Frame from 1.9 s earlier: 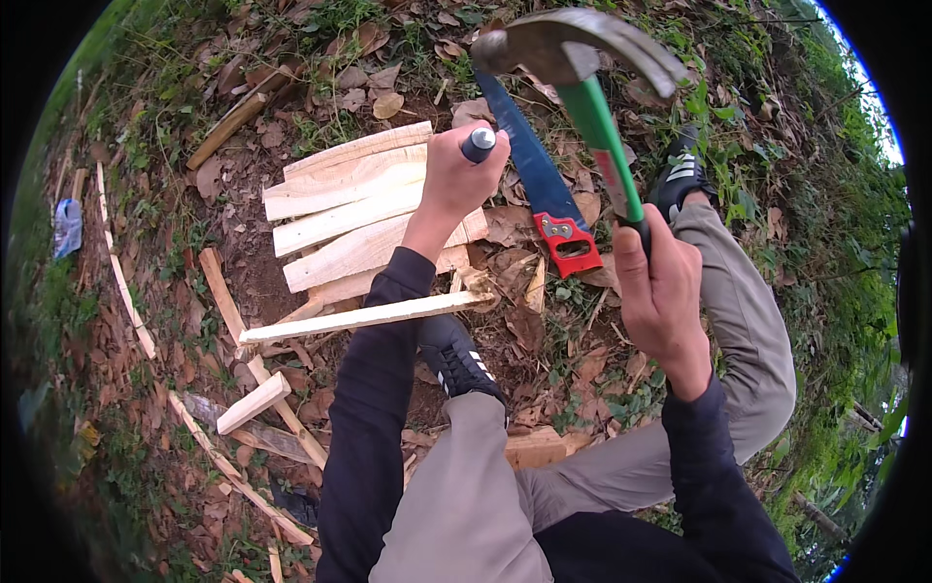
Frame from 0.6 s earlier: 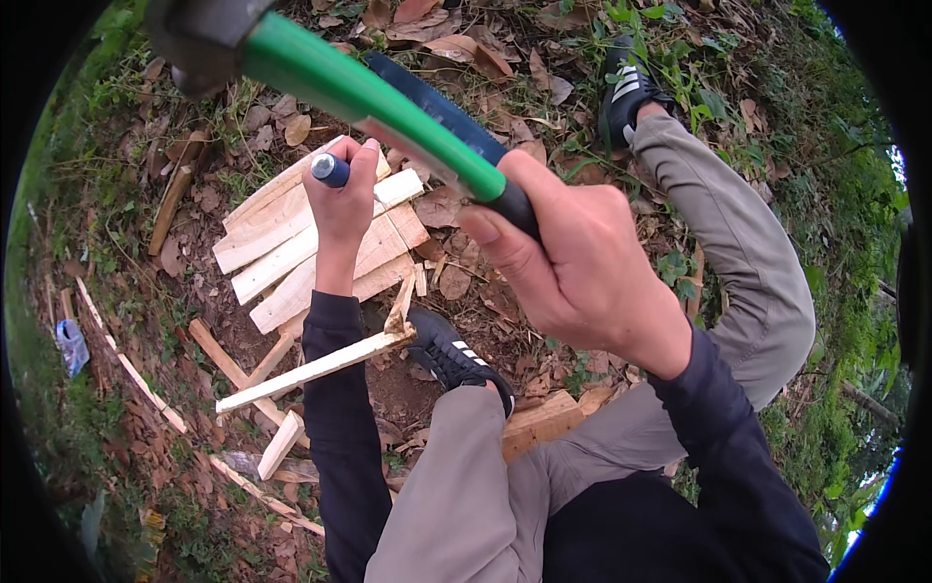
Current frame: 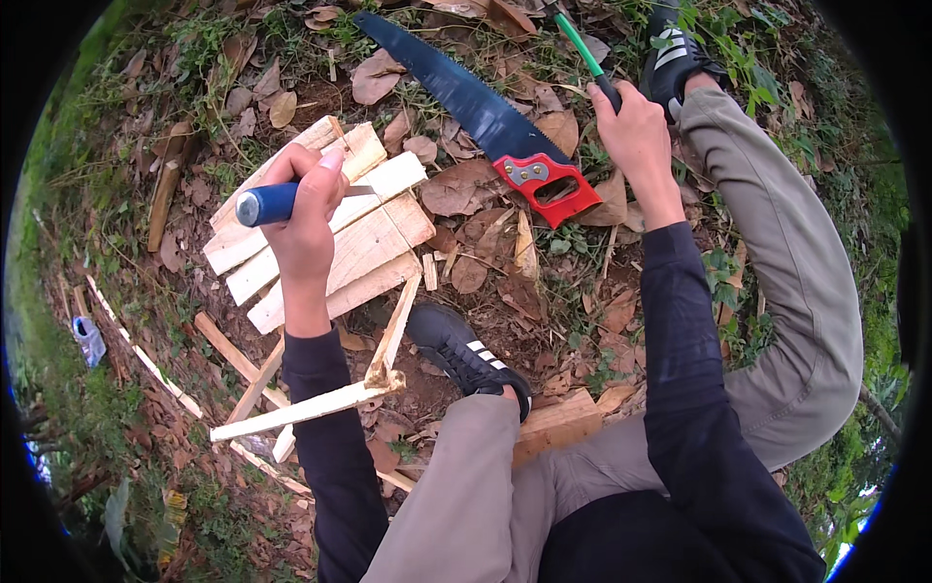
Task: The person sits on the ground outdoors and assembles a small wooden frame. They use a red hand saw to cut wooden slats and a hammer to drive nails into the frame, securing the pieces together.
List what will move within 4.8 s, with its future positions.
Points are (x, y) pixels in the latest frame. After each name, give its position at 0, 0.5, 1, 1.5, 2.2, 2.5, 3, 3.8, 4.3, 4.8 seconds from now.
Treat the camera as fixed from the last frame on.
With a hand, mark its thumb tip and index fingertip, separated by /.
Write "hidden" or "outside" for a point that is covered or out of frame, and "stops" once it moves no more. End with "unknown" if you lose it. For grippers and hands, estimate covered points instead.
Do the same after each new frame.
green-handled claw hammer: (582, 52) (548, 74) stops
blue-handled chisel: (284, 201) (322, 166) (333, 157) (391, 139) (257, 176) (230, 237) (356, 121) (430, 127) (393, 116) (424, 156)
slatted wooden chair frame: (342, 240) (342, 240) (283, 253) (301, 255) (305, 251) (301, 259) (305, 251) (320, 243) (317, 249) (369, 280)
left hand: (324, 154)/(311, 196) (379, 131)/(354, 162) (351, 201)/(318, 165) (348, 190)/(318, 156) (355, 193)/(329, 164) (360, 193)/(340, 167) (351, 188)/(322, 158) (318, 357)/(318, 357) (299, 341)/(308, 321) (354, 375)/(361, 349)
right hand: (596, 86)/(615, 101) (422, 141)/(429, 102) (272, 175)/(309, 196) (393, 55)/(443, 83) (209, 228)/(245, 218) (216, 279)/(254, 252) (317, 31)/(381, 44) (403, 168)/(399, 115) (374, 151)/(376, 128) (412, 194)/(416, 163)

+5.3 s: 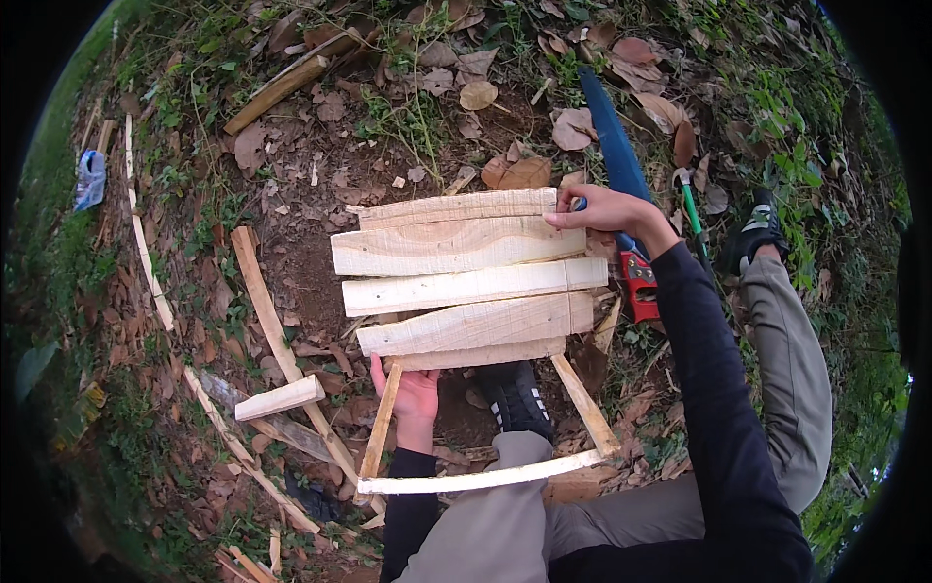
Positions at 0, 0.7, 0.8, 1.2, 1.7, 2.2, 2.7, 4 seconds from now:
blue-handled chisel: (581, 206) (592, 196) (578, 168) (578, 148) (610, 239) (559, 239) (539, 187) hidden
slatted wooden chair frame: (469, 289) (453, 255) (441, 236) (438, 232) (503, 322) (479, 333) (456, 291) (500, 326)
notched wooden block: hidden hidden hidden (440, 207) (440, 207) (440, 207) (440, 207) (443, 141)
left hand: (373, 357)/(397, 331) (357, 333)/(378, 306) (345, 321)/(368, 293) (351, 334)/(376, 301) (437, 404)/(460, 382) (423, 412)/(446, 389) (399, 381)/(424, 355) (436, 187)/(401, 117)
right hand: (547, 219)/(569, 219) (537, 162)/(542, 191) (510, 145)/(526, 172) (489, 147)/(503, 146) (582, 268)/(578, 241) (542, 270)/(541, 241) (523, 218)/(515, 179) (570, 269)/(585, 256)

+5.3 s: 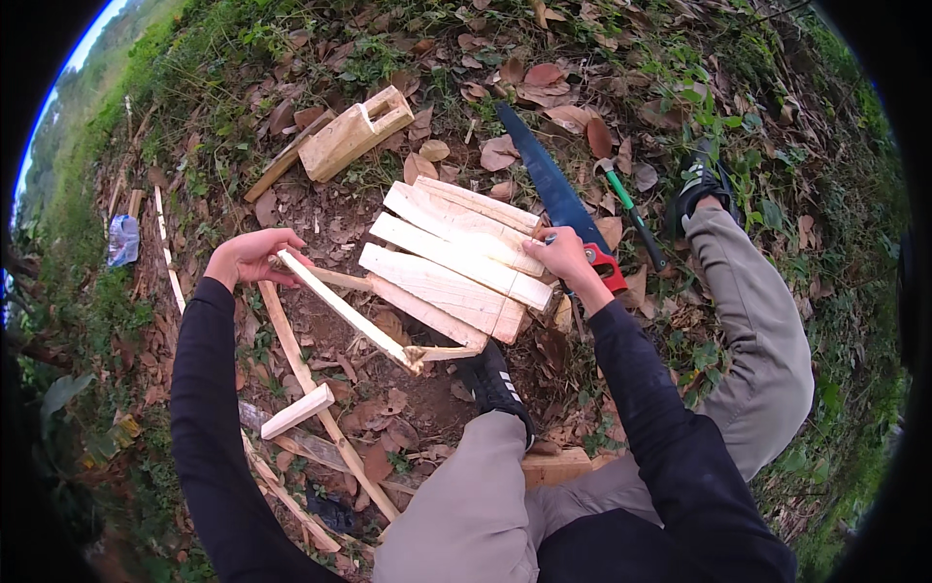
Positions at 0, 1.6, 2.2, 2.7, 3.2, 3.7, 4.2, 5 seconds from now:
green-handled claw hammer: (623, 198) (623, 198) (616, 193) (631, 169) (495, 142) (496, 171) (503, 83) (498, 181)
blue-handled chisel: (549, 240) (451, 212) (423, 232) (438, 216) (453, 203) (451, 207) (449, 206) (457, 211)
slatted wooden chair frame: (451, 262) (477, 222) stops
left hand: (294, 242)/(303, 261) (470, 241)/(444, 194) (440, 214)/(442, 235) (458, 205)/(462, 227) (469, 195)/(468, 217) (466, 201)/(465, 223) (465, 201)/(463, 221) (473, 206)/(471, 225)
right hand: (521, 245)/(534, 241) (427, 201)/(441, 213) (642, 234)/(652, 228) (634, 220)/(646, 225) (532, 175)/(572, 188) (523, 179)/(566, 185) (523, 143)/(560, 155) (528, 191)/(567, 193)

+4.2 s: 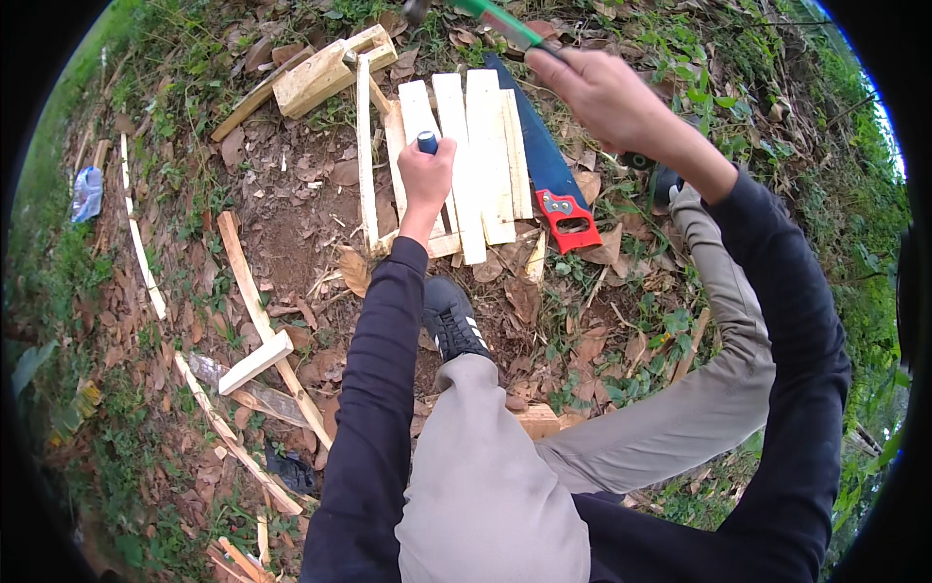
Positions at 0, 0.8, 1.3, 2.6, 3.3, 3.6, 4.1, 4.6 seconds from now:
green-handled claw hammer: (502, 23) (476, 118) (506, 90) (700, 328) (637, 323) (594, 356) (543, 359) (567, 359)
blue-handled chisel: (427, 144) (434, 150) (427, 155) (432, 234) (465, 284) (491, 308) (494, 292) (495, 283)
left hand: (444, 141)/(439, 161) (452, 146)/(448, 166) (452, 154)/(449, 172) (446, 249)/(437, 245) (482, 255)/(476, 270) (507, 284)/(492, 297) (506, 274)/(496, 285) (505, 264)/(496, 278)
right hand: (521, 75)/(554, 96) (517, 127)/(555, 136) (542, 132)/(571, 158) (630, 346)/(624, 355) (601, 357)/(593, 373) (566, 373)/(569, 392) (544, 384)/(546, 401) (559, 386)/(558, 406)

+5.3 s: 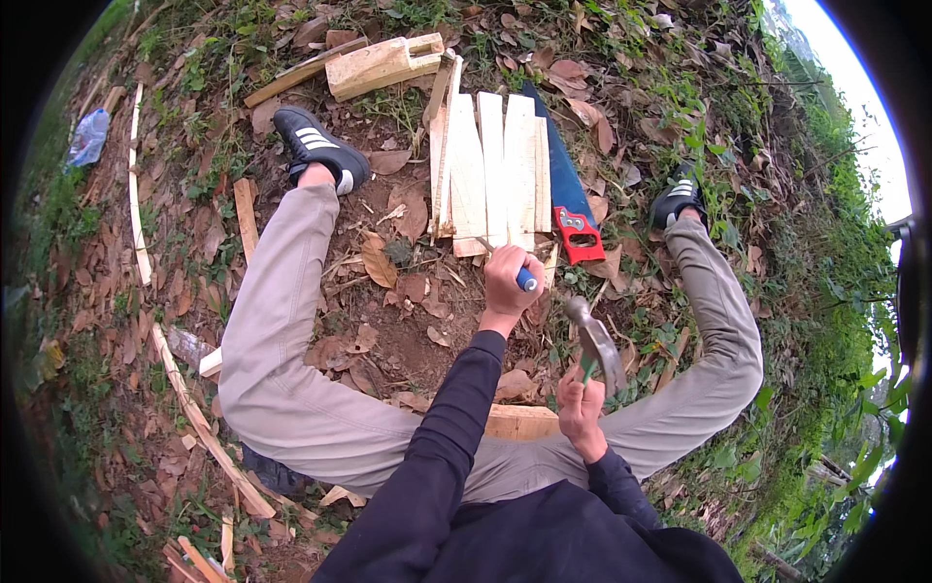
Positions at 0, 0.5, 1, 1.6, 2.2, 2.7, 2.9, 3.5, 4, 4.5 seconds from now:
green-handled claw hammer: (588, 361) (602, 369) (607, 378) (624, 304) (606, 316) (634, 312) (627, 314) stops
blue-handled chisel: (521, 275) (522, 273) (522, 270) (518, 245) (474, 148) (455, 132) (461, 192) (448, 219) (451, 204) (453, 201)
left hand: (530, 255)/(520, 267) (530, 254)/(521, 266) (530, 254)/(521, 266) (525, 227)/(516, 242) (486, 149)/(484, 164) (466, 136)/(466, 152) (483, 186)/(485, 206) (467, 199)/(467, 226) (472, 188)/(468, 214) (474, 187)/(469, 212)
right hand: (565, 375)/(561, 388) (562, 370)/(556, 383) (568, 367)/(563, 377) (604, 334)/(590, 358) (597, 347)/(583, 369) (623, 341)/(599, 362) (617, 341)/(593, 364) (606, 339)/(587, 364) (613, 336)/(588, 361) (613, 336)/(588, 361)

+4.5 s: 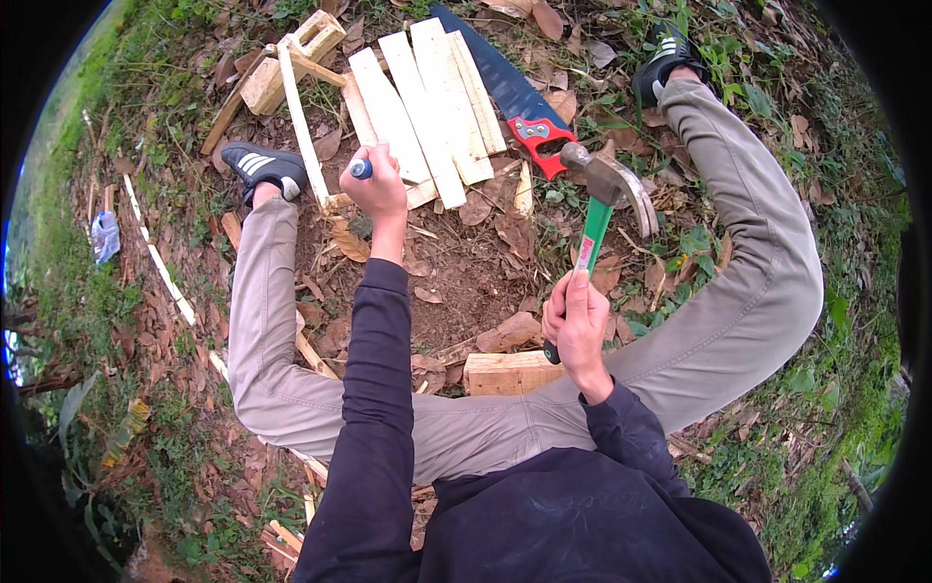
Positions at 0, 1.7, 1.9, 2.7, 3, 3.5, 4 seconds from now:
green-handled claw hammer: (593, 233) hidden (582, 233) (502, 167) (410, 81) (401, 122) (399, 46)
blue-handled chisel: (361, 169) (356, 159) (357, 158) (382, 147) (395, 135) stops
left hand: (380, 144)/(383, 171) (375, 138)/(384, 159) (376, 137)/(385, 158) (389, 129)/(396, 152) (399, 123)/(405, 140) stops

